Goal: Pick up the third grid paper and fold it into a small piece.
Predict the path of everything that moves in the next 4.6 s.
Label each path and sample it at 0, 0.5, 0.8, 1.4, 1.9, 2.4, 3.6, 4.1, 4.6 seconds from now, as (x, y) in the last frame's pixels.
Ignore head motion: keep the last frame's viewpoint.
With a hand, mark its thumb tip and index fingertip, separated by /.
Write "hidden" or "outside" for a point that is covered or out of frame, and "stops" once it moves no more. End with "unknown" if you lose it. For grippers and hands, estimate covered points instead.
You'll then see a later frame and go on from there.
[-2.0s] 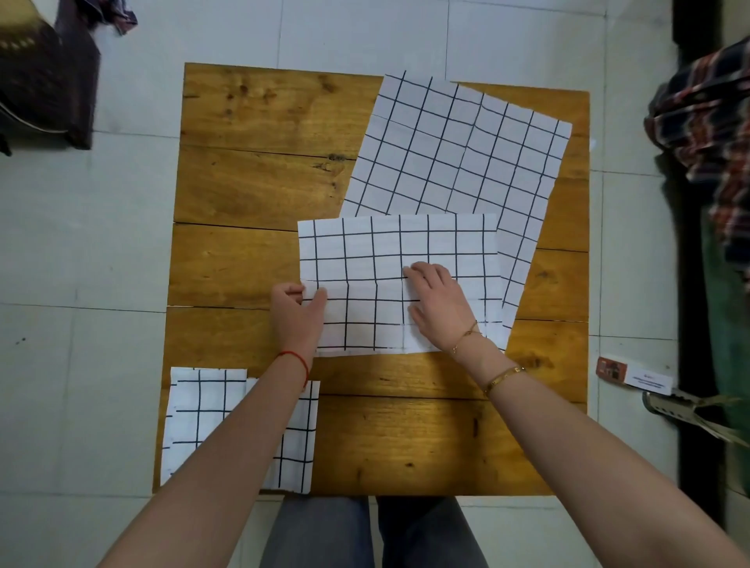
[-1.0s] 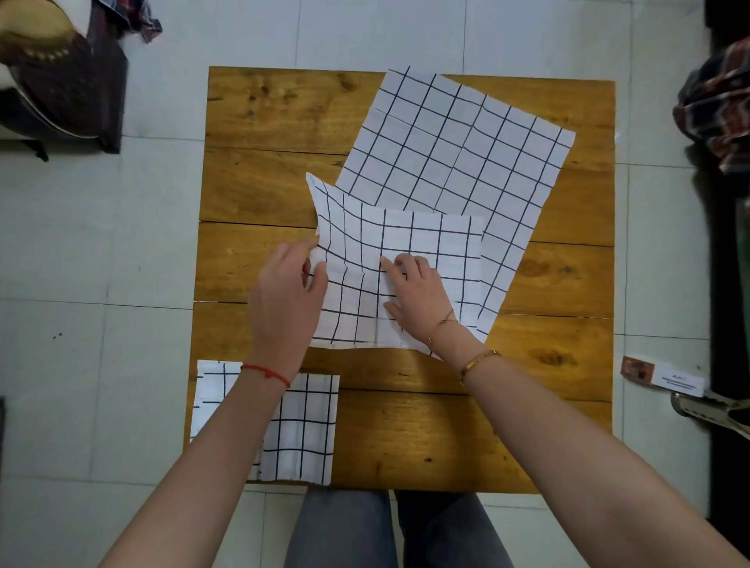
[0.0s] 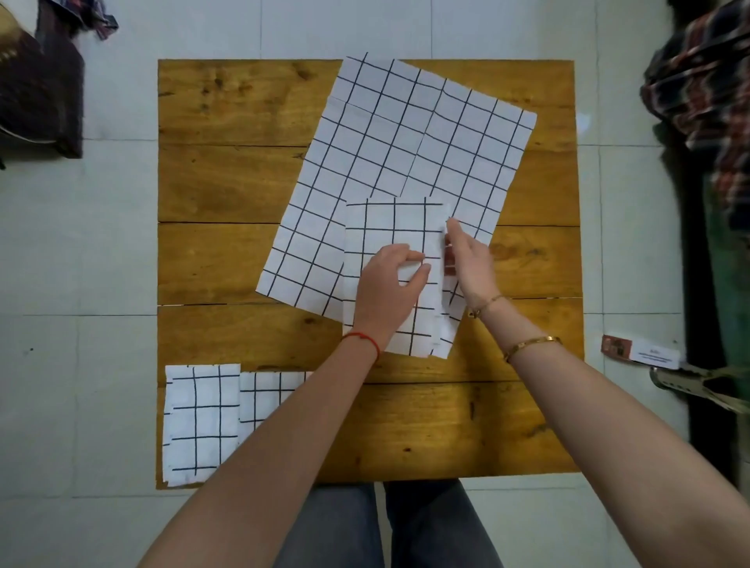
white grid-patterned paper: (394, 276) (396, 270) (395, 268) (399, 268) (397, 263) (395, 265) (394, 265) (391, 269) (380, 262)
left hand: (425, 266)/(421, 258) (360, 287)/(365, 255) (356, 274)/(358, 224) (362, 264)/(350, 202) (359, 261)/(351, 207) (354, 269)/(347, 226) (347, 272)/(338, 261) (349, 265)/(340, 260) (332, 272)/(327, 262)
right hand: (449, 220)/(439, 256) (445, 231)/(445, 235) (418, 225)/(421, 214) (393, 241)/(394, 208) (413, 231)/(419, 189) (384, 255)/(379, 224) (458, 246)/(464, 242) (430, 252)/(450, 259) (429, 262)/(437, 261)

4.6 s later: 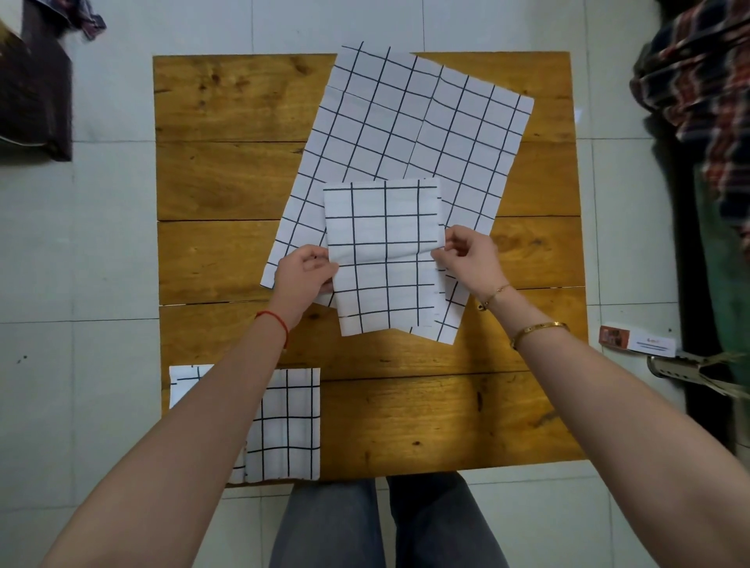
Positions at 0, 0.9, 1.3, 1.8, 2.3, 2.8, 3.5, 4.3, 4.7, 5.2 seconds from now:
white grid-patterned paper: (384, 255) (391, 279) (393, 281) (396, 281) (391, 281) (391, 280) (391, 282) (391, 288) (381, 285) (375, 356)
left hand: (336, 267)/(331, 256) (332, 262)/(337, 255) (334, 261)/(341, 249) (350, 299)/(342, 256) (351, 300)/(341, 256) (339, 359)/(345, 323) (343, 347)/(347, 321) (349, 307)/(337, 301) (357, 299)/(350, 299) (346, 361)/(334, 348)
right hand: (434, 255)/(442, 252) (445, 249)/(429, 243) (453, 248)/(427, 247) (358, 295)/(353, 254) (432, 276)/(432, 246) (378, 344)/(369, 311) (434, 307)/(435, 303) (401, 260)/(396, 257) (406, 277)/(411, 278) (408, 345)/(415, 356)

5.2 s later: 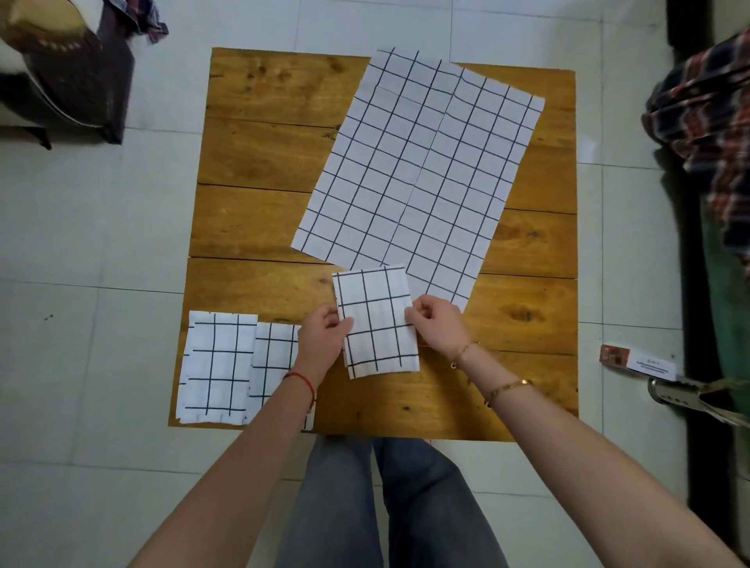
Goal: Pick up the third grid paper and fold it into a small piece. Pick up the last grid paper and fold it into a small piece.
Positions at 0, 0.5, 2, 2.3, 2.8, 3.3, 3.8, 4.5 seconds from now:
white grid-patterned paper: (376, 321) (360, 376) (357, 383) stops
white grid-patterned paper: (420, 176) (420, 176) (423, 174) (422, 171) (423, 154) (415, 147) (423, 163) (461, 146)
left hand: (350, 318)/(339, 308) (334, 372)/(321, 351) (325, 261)/(331, 238) (339, 263)/(336, 236) (334, 219)/(332, 221) (310, 190)/(312, 187) (286, 116)/(279, 106) unknown
right hand: (407, 311)/(413, 321) (390, 367)/(396, 380) (460, 299)/(456, 286) (463, 272)/(461, 270) (434, 250)/(458, 228) (489, 210)/(487, 226) (596, 157)/(626, 176) outside

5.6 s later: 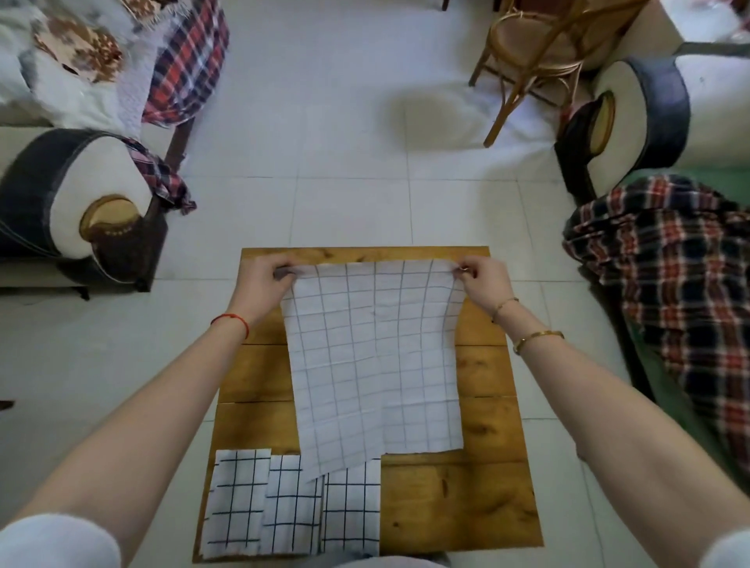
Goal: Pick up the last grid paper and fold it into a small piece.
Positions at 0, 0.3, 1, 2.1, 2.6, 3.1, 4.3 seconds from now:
left hand: (292, 275)/(301, 270) (292, 296)/(302, 290) (308, 398)/(321, 390) (331, 360)/(325, 333) (331, 364)/(326, 335) (315, 373)/(297, 373) (380, 359)/(370, 336)
right hand: (458, 272)/(452, 276) (452, 291)/(449, 295) (453, 377)/(437, 370) (345, 351)/(344, 330) (419, 339)/(425, 320) (397, 352)/(397, 341) (389, 371)/(387, 363)

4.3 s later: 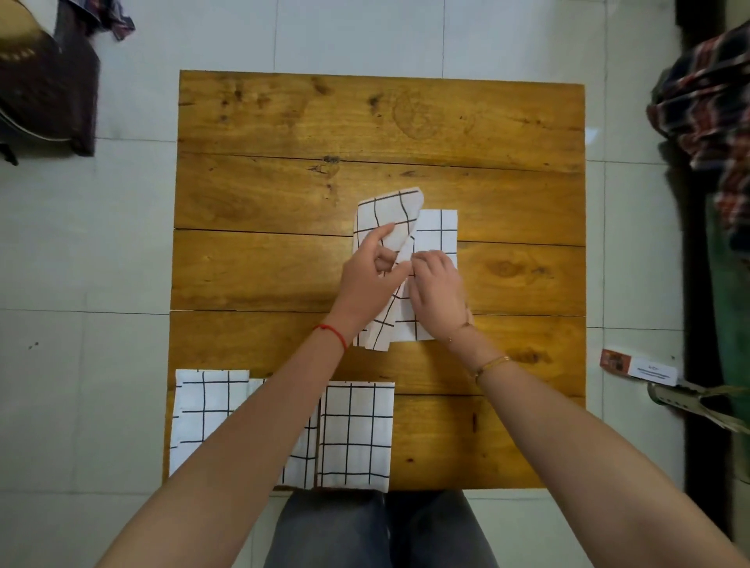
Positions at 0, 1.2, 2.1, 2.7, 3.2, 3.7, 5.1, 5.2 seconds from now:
white grid-patterned paper: (401, 272) (412, 273) (411, 272) (412, 275) (412, 273) (410, 266) (414, 284) (414, 284)
left hand: (408, 261)/(392, 225) (375, 272)/(367, 217) (363, 313)/(363, 273) (361, 313)/(355, 295) (368, 277)/(357, 271) (358, 266)/(346, 246) (369, 299)/(365, 251) (368, 304)/(363, 254)
right hand: (416, 278)/(413, 265) (386, 251)/(383, 217) (407, 269)/(401, 235) (463, 258)/(468, 249) (451, 265)/(462, 273) (461, 263)/(476, 255) (391, 287)/(382, 255) (382, 294)/(373, 260)

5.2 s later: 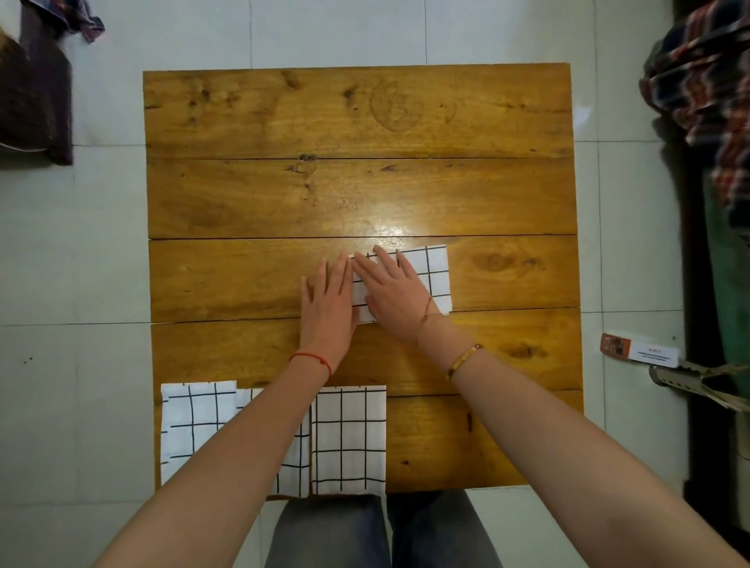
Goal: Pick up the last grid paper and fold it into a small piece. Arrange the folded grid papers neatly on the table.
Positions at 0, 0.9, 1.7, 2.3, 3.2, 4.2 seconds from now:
white grid-patterned paper: (401, 283) (396, 285) (392, 287) (397, 288) (426, 423) (417, 449)
left hand: (355, 306)/(346, 255) (351, 357)/(349, 317) (357, 320)/(334, 317) (353, 298)/(343, 296) (400, 425)/(389, 400) (380, 485)/(373, 441)
right hand: (368, 295)/(358, 260) (387, 345)/(378, 312) (426, 261)/(426, 259) (419, 266)/(416, 262) (461, 422)/(461, 425) (459, 465)/(463, 436)

